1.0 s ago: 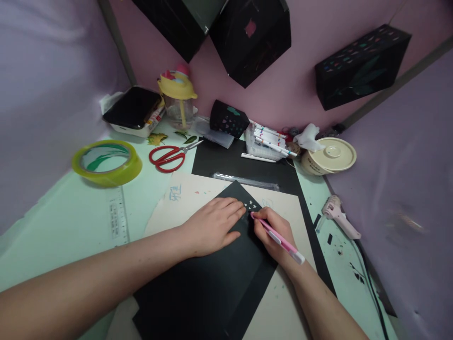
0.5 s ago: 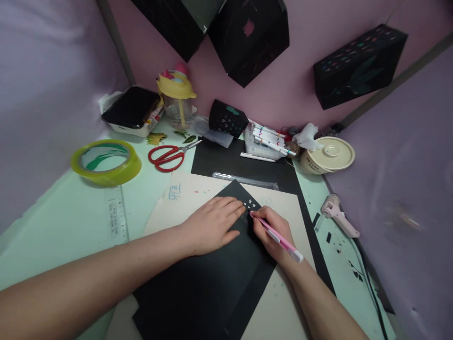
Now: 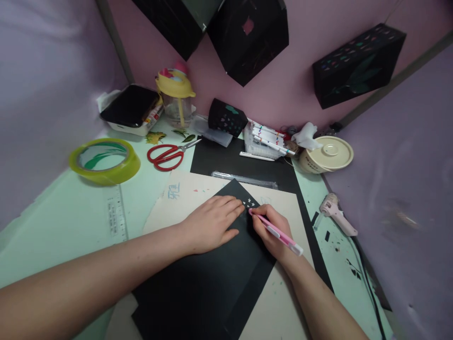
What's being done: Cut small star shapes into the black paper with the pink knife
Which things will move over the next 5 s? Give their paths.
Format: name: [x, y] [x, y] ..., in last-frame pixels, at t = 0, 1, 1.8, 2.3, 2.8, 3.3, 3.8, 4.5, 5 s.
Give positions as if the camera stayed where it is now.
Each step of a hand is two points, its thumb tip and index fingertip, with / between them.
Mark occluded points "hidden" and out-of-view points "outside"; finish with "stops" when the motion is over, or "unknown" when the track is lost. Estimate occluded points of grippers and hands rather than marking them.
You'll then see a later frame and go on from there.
pink craft knife: [276, 232] [281, 221] [281, 222] [288, 225] [291, 251] [318, 254] [295, 261] [292, 265] [292, 272]
black paper with star cutouts: [202, 273] [203, 273] [203, 273] [199, 262] [206, 268] [201, 241] [204, 238] stops
left hand: [239, 232]/[245, 209] [239, 232]/[246, 209] [239, 231]/[247, 210] [234, 226]/[250, 215] [245, 208]/[236, 183] [248, 321]/[251, 261] [249, 282]/[255, 254] [248, 280]/[253, 256] [246, 278]/[253, 256]
right hand: [254, 216]/[253, 216] [257, 211]/[257, 213] [258, 211]/[257, 213] [264, 217]/[262, 220] [265, 237]/[263, 240] [287, 235]/[284, 237] [267, 242]/[265, 242] [265, 248]/[262, 246] [266, 248]/[263, 251]

